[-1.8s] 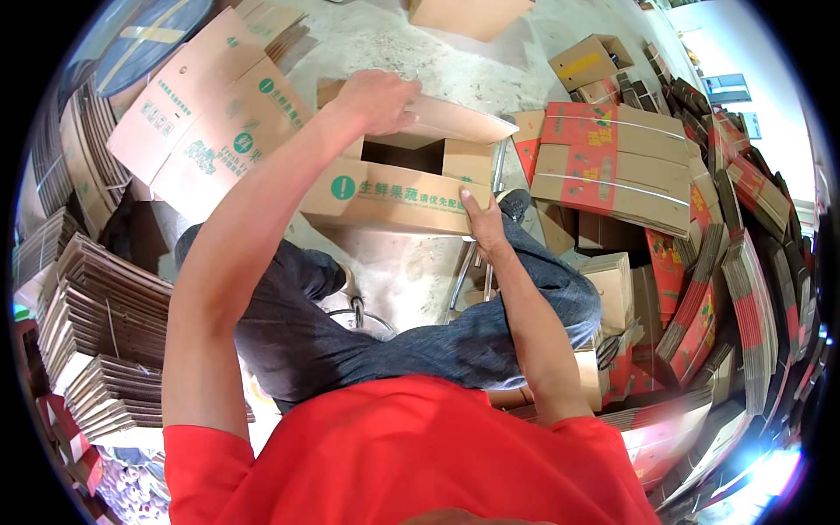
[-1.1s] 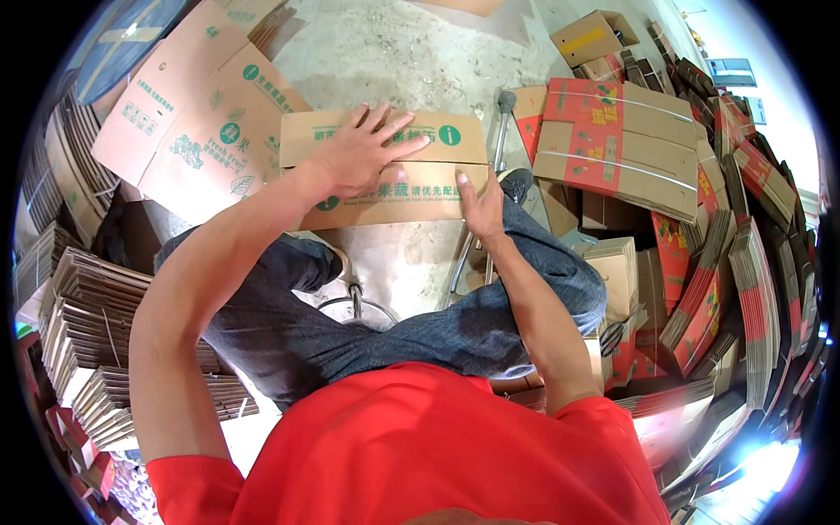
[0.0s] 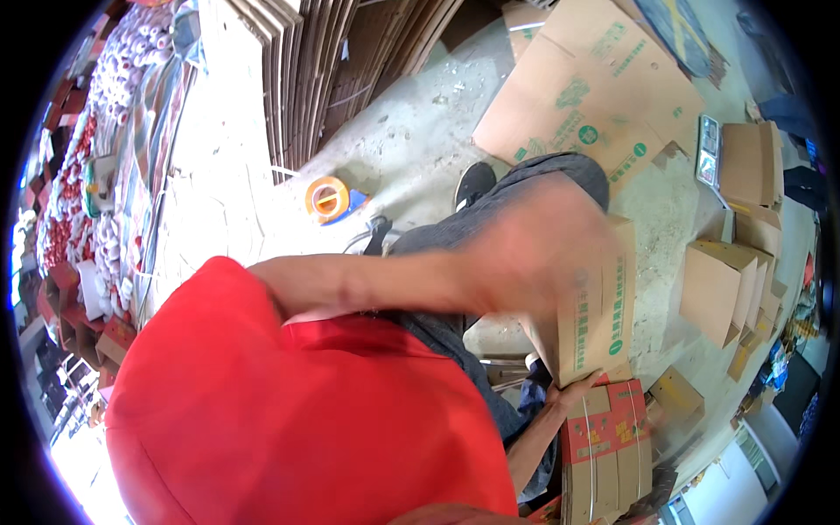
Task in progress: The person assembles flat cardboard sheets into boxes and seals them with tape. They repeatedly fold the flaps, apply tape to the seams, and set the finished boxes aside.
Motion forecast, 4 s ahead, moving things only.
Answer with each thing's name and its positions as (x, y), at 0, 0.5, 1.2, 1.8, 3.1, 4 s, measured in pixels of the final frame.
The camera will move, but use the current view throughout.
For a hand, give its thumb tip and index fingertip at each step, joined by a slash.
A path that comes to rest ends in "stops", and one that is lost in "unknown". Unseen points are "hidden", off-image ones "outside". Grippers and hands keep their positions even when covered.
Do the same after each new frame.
cardboard box with green print: (588, 302) (580, 292) (557, 266) (544, 255) (567, 276) (563, 273)
blue tape dispenser with yellow tape: (333, 201) (326, 190) (390, 67) (654, 371) (636, 380) (634, 382)
left hand: (564, 272)/(595, 252) (336, 212)/(325, 184) (387, 102)/(366, 59) (613, 336)/(636, 325) (599, 347)/(623, 335) (598, 334)/(624, 357)
right hand: (603, 367)/(593, 349) (597, 365)/(589, 346) (582, 351)/(571, 333) (579, 343)/(564, 332) (614, 369)/(600, 350) (600, 379)/(590, 371)

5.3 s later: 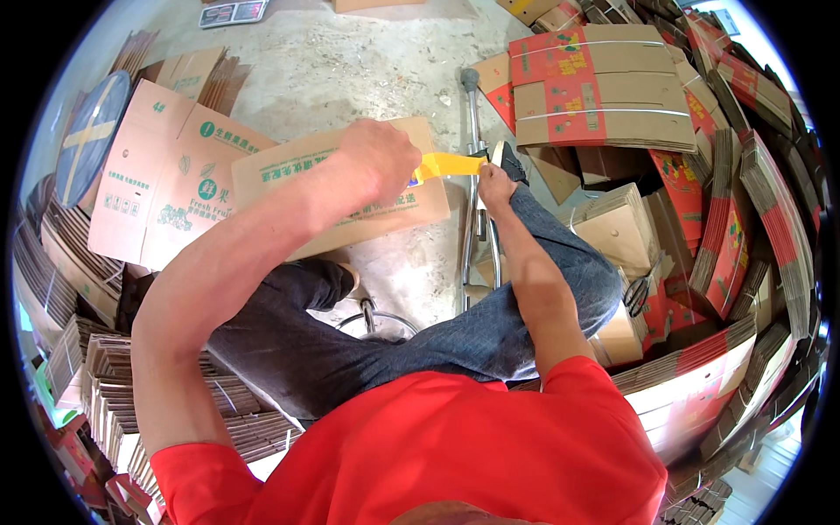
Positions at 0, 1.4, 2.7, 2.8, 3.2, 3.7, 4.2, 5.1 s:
cardboard box with green print: (341, 190) (333, 187) (347, 196) (335, 199) (326, 183) (358, 175) (357, 180) (345, 181)
blue tape dispenser with yellow tape: (412, 171) (345, 171) (304, 194) (262, 214) (213, 227) (258, 221) (271, 223) (257, 320)
left hand: (388, 176)/(390, 172) (395, 186)/(403, 174) (304, 184)/(313, 169) (258, 203)/(266, 187) (210, 234)/(230, 209) (273, 232)/(279, 199) (280, 231)/(289, 205) (272, 337)/(252, 319)
right hand: (482, 163)/(481, 172) (430, 159)/(427, 160) (433, 149)/(434, 159) (429, 148)/(427, 159) (442, 149)/(437, 157) (486, 120)/(475, 129) (486, 116)/(475, 123) (472, 132)/(464, 141)

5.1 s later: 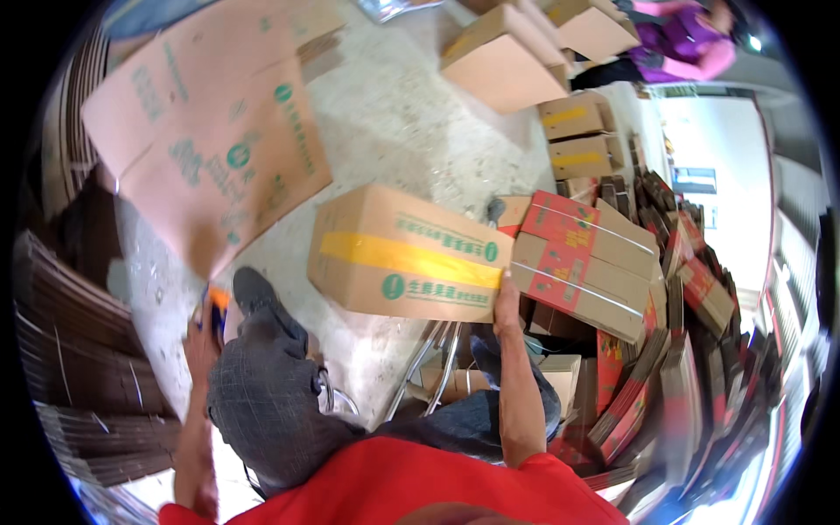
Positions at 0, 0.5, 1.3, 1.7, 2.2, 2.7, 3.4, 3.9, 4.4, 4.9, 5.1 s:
cardboard box with green print: (409, 256) (407, 234) (437, 262) (428, 254) (441, 163) (402, 168) (406, 234) stops
blue tape dispenser with yellow tape: (215, 310) (208, 357) (218, 355) stops
left hand: (219, 334)/(206, 302) (228, 360)/(214, 339) (338, 183)/(336, 175) (340, 182)/(353, 188) (349, 132)/(374, 134) (318, 195)/(316, 162) (331, 261)/(339, 235) (330, 255)/(335, 231) (329, 251)/(334, 228) stops
right hand: (510, 269)/(493, 267) (506, 269)/(491, 266) (518, 272)/(503, 266) (522, 280)/(509, 270) (475, 384)/(501, 346) (504, 301)/(504, 272) (460, 296)/(449, 293) (504, 305)/(474, 283) (504, 311)/(481, 295) (490, 309)/(478, 310) (496, 308)/(485, 302)

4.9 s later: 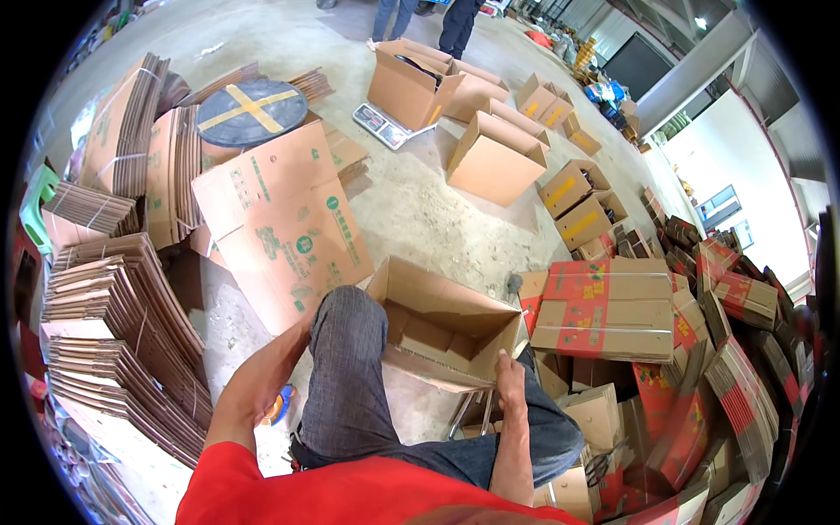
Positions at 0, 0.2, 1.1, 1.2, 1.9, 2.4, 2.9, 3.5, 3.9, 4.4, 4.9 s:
cardboard box with green print: (441, 324) (442, 327) (439, 330) (444, 334) (529, 289) (575, 24) (519, 94) stops
cardboard box with green print: (281, 226) (281, 226) (281, 226) (281, 226) (281, 226) (281, 226) (281, 226) (288, 227) (406, 221) (441, 308) (440, 307)
left hand: (366, 305)/(370, 296) (367, 305)/(371, 296) (375, 303)/(379, 298) (377, 305)/(381, 299) (328, 354)/(327, 349) (315, 378)/(311, 374) (261, 312)/(246, 303) (271, 260)/(270, 252) (368, 224)/(370, 210) (429, 301)/(423, 294) (431, 282)/(417, 281)
right hand: (503, 352)/(496, 360) (507, 349)/(502, 354) (498, 369)/(496, 368) (495, 375)/(492, 376) (502, 362)/(503, 350) (473, 135)/(480, 123) (424, 375)/(423, 368) (417, 368)/(419, 359) (471, 284)/(489, 273) (534, 298)/(534, 300) (529, 314)/(526, 312)

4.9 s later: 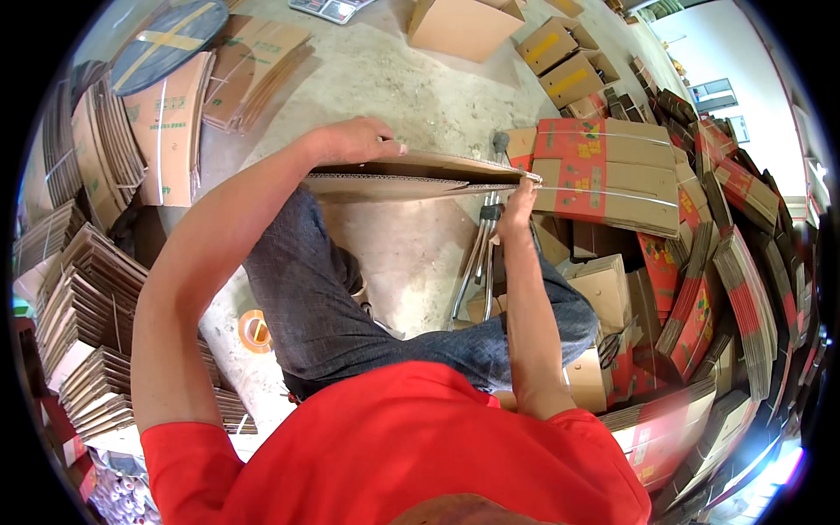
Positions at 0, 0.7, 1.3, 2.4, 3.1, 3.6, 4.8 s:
cardboard box with green print: (420, 177) (415, 157) (398, 148) (392, 153) (337, 120) (345, 115) (351, 131)
left hand: (403, 150)/(388, 152) (331, 136)/(329, 129) (348, 117)/(342, 112) (364, 147)/(347, 128) (274, 140)/(252, 125) (275, 128)/(257, 116) (290, 141)/(270, 131)
right hand: (525, 176)/(521, 174) (518, 173)/(517, 161) (459, 172)/(475, 154) (445, 175)/(472, 163) (419, 120)/(416, 124) (418, 127)/(424, 127) (422, 137)/(422, 137)

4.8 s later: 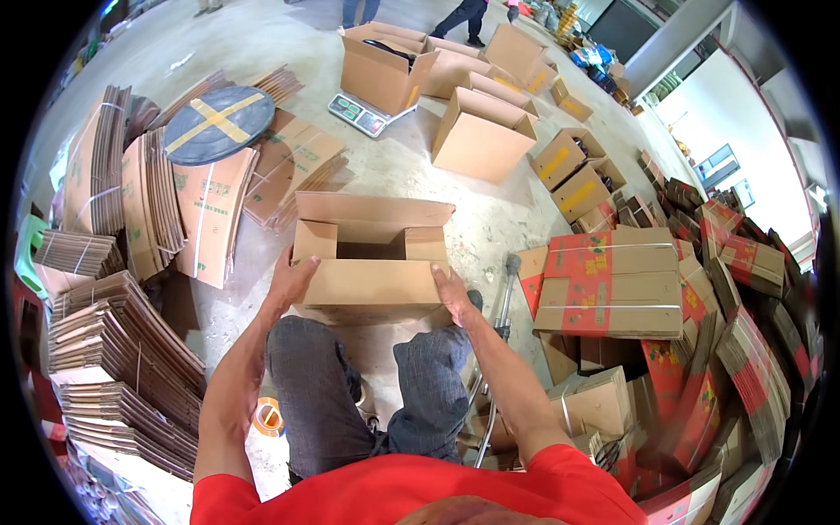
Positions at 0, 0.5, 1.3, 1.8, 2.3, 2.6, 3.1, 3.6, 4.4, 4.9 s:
blue tape dispenser with yellow tape: (269, 417) (269, 417) (269, 417) (269, 417) (269, 417) (269, 417) (273, 415) (266, 408) (387, 223) (401, 223)
cardboard box with green print: (371, 256) (374, 261) (367, 267) (367, 269) (366, 267) (365, 259) (359, 268) (352, 263) (347, 269) (347, 267)
left hand: (316, 258)/(299, 243) (382, 208)/(394, 176) (386, 253)/(402, 234) (389, 257)/(401, 237) (386, 259)/(398, 238) (380, 252)/(384, 231) (269, 405)/(258, 398) (281, 417)/(266, 406) (376, 254)/(372, 225) (384, 254)/(378, 224)
right hand: (434, 265)/(435, 263) (435, 267)/(436, 264) (436, 267)/(445, 255) (437, 267)/(445, 256) (437, 257)/(430, 262) (435, 248)/(429, 252) (441, 244)/(428, 251) (434, 245)/(422, 251) (419, 254)/(414, 256) (418, 253)/(417, 253)

